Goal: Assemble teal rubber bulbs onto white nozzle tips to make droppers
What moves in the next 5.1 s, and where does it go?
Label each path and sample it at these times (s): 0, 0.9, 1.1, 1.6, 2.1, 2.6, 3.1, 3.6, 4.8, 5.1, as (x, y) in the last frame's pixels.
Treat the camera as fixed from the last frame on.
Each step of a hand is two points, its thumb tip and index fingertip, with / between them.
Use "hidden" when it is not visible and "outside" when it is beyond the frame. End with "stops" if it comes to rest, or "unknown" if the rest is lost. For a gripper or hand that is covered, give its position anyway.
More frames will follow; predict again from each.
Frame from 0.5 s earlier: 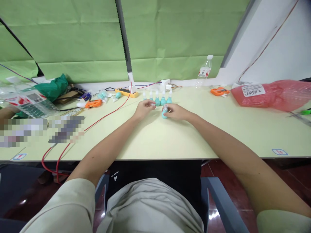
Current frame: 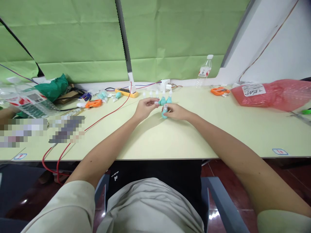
teal rubber bulb: (164, 115) (165, 115) (164, 116) (164, 117) (168, 116) (170, 111) (170, 113) (174, 117) (137, 103) (138, 104)
white nozzle tip: (157, 103) (156, 103) (157, 102) (157, 103) (162, 106) (163, 109) (163, 111) (165, 109) (134, 96) (137, 96)
left hand: (161, 105)/(159, 102) (159, 102)/(159, 101) (160, 103)/(160, 101) (160, 102)/(160, 102) (162, 106)/(165, 105) (164, 108)/(163, 107) (167, 111)/(164, 111) (166, 106)/(165, 108) (137, 95)/(136, 93) (139, 95)/(138, 94)
right hand: (164, 114)/(165, 113) (164, 116)/(165, 114) (163, 116)/(164, 115) (163, 117)/(164, 115) (166, 115)/(169, 115) (167, 114)/(169, 114) (167, 117)/(169, 117) (166, 116)/(164, 117) (162, 111)/(160, 112) (165, 111)/(164, 114)

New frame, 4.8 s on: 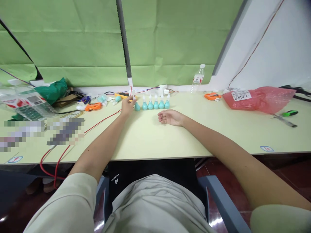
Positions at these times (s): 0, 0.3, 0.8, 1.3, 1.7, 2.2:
left hand: (138, 99)/(137, 97) (139, 99)/(138, 98) (141, 106)/(139, 103) (141, 109)/(139, 102) (133, 111)/(132, 109) (135, 111)/(134, 109)
right hand: (162, 114)/(159, 114) (164, 114)/(163, 116) (175, 107)/(175, 104) (171, 111)/(171, 103) (176, 110)/(176, 108) (175, 112)/(175, 109)

